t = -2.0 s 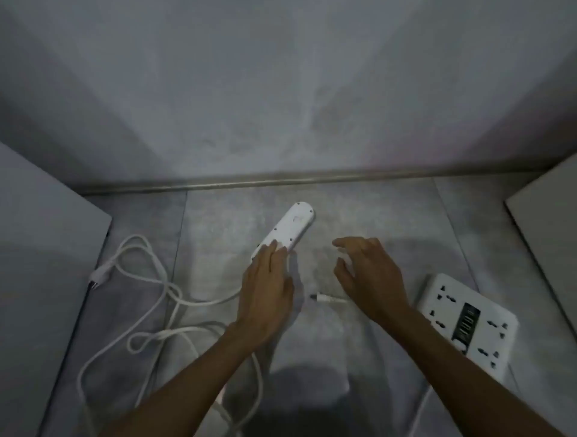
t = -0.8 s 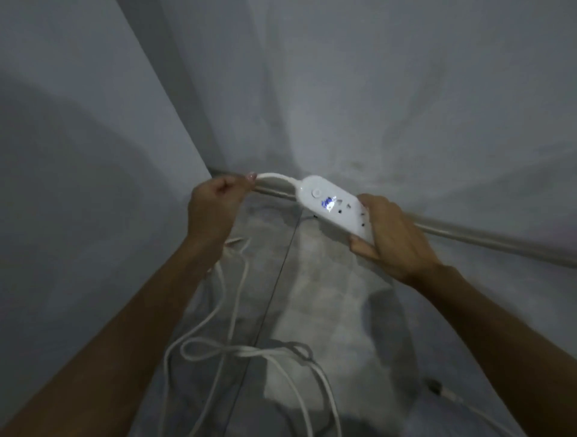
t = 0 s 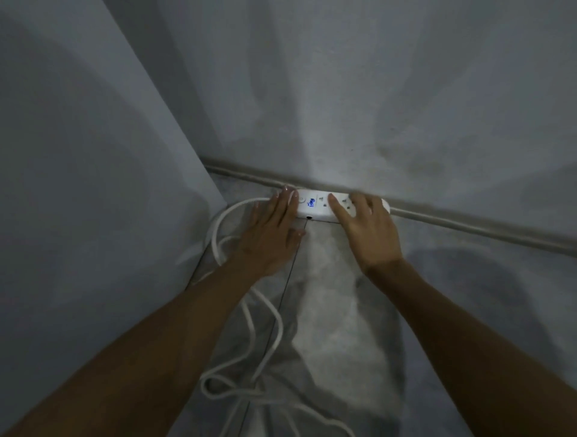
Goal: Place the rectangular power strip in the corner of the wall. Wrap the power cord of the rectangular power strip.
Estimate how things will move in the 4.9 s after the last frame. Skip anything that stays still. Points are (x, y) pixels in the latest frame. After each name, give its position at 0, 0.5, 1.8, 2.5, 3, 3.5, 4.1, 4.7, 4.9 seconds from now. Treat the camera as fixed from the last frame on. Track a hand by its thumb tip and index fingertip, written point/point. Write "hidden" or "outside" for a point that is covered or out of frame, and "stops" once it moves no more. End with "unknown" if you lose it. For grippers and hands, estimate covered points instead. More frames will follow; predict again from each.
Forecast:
white rectangular power strip: (332, 205) (350, 204) (367, 212) (382, 215) (385, 214) (377, 224) stops
white power cord with plug: (252, 351) (252, 351) (268, 399) (262, 363) (272, 374) (259, 388) (263, 386) (260, 402) (266, 408)
left hand: (304, 229)/(293, 197) (318, 221)/(309, 184) (278, 288)/(241, 235) (254, 268)/(257, 243) (294, 291)/(288, 241) (236, 310)/(232, 285) (236, 286)/(239, 299) (241, 315)/(240, 303) (264, 319)/(239, 302)
right hand: (360, 231)/(342, 201) (374, 232)/(361, 202) (377, 235)/(382, 203) (408, 242)/(394, 207) (398, 241)/(395, 208) (331, 319)/(310, 276) (329, 314)/(327, 310) (304, 339)/(283, 341) (321, 352)/(326, 358)

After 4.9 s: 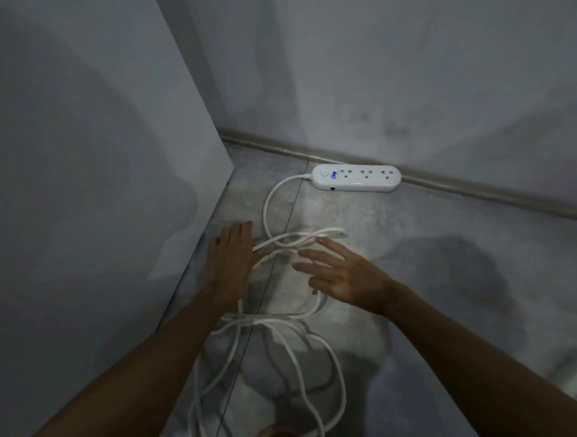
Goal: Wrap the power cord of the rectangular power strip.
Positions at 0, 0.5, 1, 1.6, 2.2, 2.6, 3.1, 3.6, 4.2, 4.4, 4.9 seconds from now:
white power cord with plug: (270, 317) (308, 288) outside hidden hidden hidden hidden hidden hidden hidden hidden
left hand: (267, 255)/(247, 245) (284, 225)/(266, 226) unknown
right hand: (312, 273)/(316, 278) (410, 243)/(421, 241) unknown

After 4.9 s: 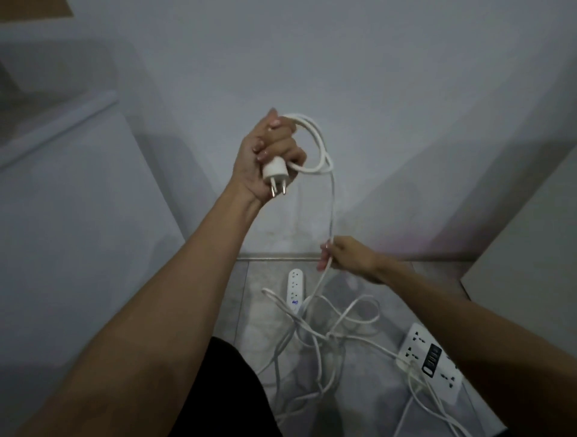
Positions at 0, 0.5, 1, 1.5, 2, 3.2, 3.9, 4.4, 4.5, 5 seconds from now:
white power cord with plug: (308, 153) (266, 172) (330, 201) (264, 138) (284, 189) (279, 181) (299, 201) (291, 191) (287, 159) (275, 174)
left hand: (287, 118)/(286, 131) (288, 162)/(291, 175) (323, 189)/(293, 212) (228, 94)/(233, 109) (264, 149)/(279, 169) (255, 168)/(255, 168) (327, 199)/(303, 236) (304, 147)/(291, 170) (282, 107)/(282, 134) (254, 151)/(254, 156)
right hand: (324, 244)/(322, 259) (306, 241)/(311, 255) (341, 206)/(346, 212) (339, 248)/(337, 260) (308, 234)/(320, 240) (313, 243)/(316, 249) (343, 237)/(343, 242) (333, 245)/(343, 248) (334, 251)/(342, 253) (318, 252)/(313, 250)

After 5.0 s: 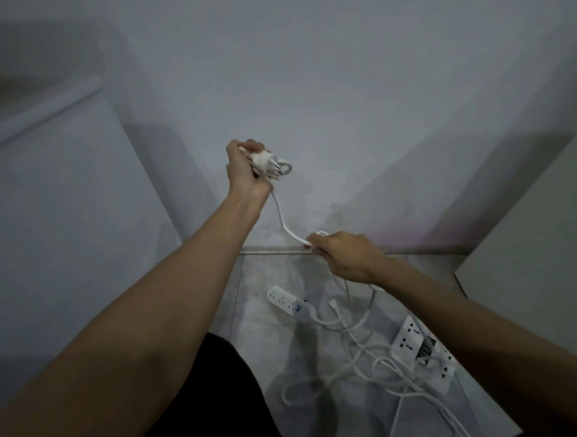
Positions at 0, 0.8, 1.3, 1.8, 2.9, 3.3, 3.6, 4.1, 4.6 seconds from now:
white power cord with plug: (270, 167) (280, 202) (291, 171) (250, 154) (238, 182) (197, 143) (259, 165) (273, 135) (206, 147)
left hand: (249, 143)/(249, 148) (307, 201)/(287, 212) (289, 131)/(272, 147) (229, 118)/(231, 131) (243, 173)/(230, 178) (176, 103)/(156, 123) (254, 121)/(233, 133) (260, 80)/(245, 96) (182, 104)/(163, 128)
right hand: (315, 247)/(310, 245) (339, 219)/(350, 214) (307, 224)/(305, 205) (293, 245)/(291, 250) (354, 218)/(349, 228) (367, 271)/(377, 272) (318, 238)/(322, 212) (295, 247)/(292, 244) (369, 312)/(367, 305)

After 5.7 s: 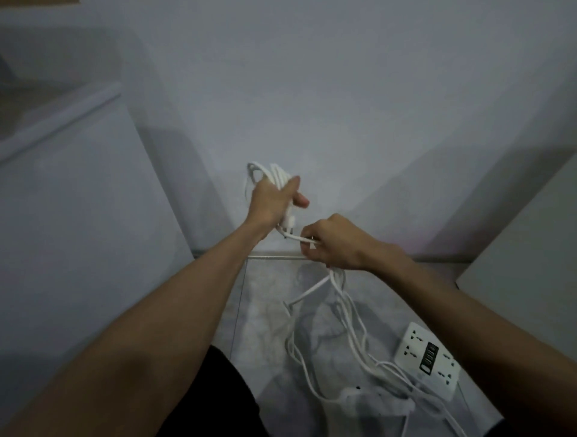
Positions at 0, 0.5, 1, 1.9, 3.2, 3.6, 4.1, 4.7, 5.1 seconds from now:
white power cord with plug: (275, 180) (298, 259) (292, 240) (300, 206) (254, 137) (276, 133) (275, 169) (261, 154) (263, 187)
left hand: (295, 177)/(301, 198) (342, 212)/(315, 262) (316, 216)/(311, 223) (305, 167)/(301, 178) (233, 93)/(227, 114) (256, 85)/(257, 108) (258, 132)/(253, 148) (241, 122)/(239, 140) (244, 166)/(247, 177)
right hand: (307, 247)/(307, 249) (344, 240)/(352, 231) (335, 241)/(356, 237) (346, 229)/(391, 261) (369, 277)/(371, 285) (368, 304)/(369, 297) (349, 233)/(333, 252) (352, 294)/(358, 305) (370, 230)/(388, 223)

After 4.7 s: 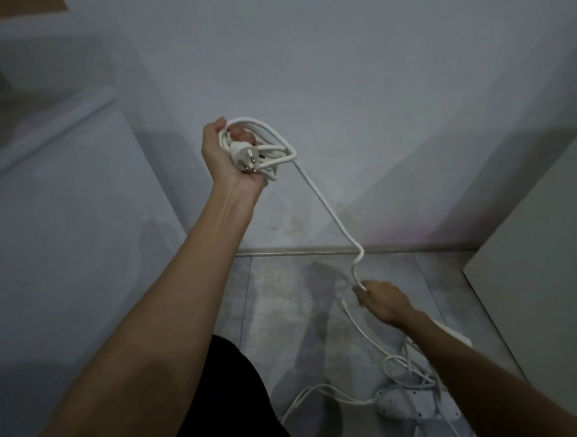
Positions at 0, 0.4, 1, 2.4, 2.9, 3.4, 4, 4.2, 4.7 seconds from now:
white power cord with plug: (257, 150) (260, 184) (260, 179) (275, 161) (281, 181) (271, 185) (251, 187) (259, 190) (286, 207)
left hand: (233, 119)/(232, 138) (240, 164)/(243, 175) (226, 146)/(258, 162) (234, 129)/(263, 151) (296, 154)/(297, 174) (313, 190)/(295, 215) (280, 168)/(276, 191) (268, 174)/(269, 181) (307, 228)/(301, 240)
right hand: (356, 286)/(362, 298) (369, 222)/(387, 214) (312, 260)/(321, 279) (304, 252)/(306, 254) (327, 258)/(314, 251) (330, 253)/(314, 251) (332, 234)/(320, 235) (337, 239)/(325, 241) (332, 225)/(314, 227)

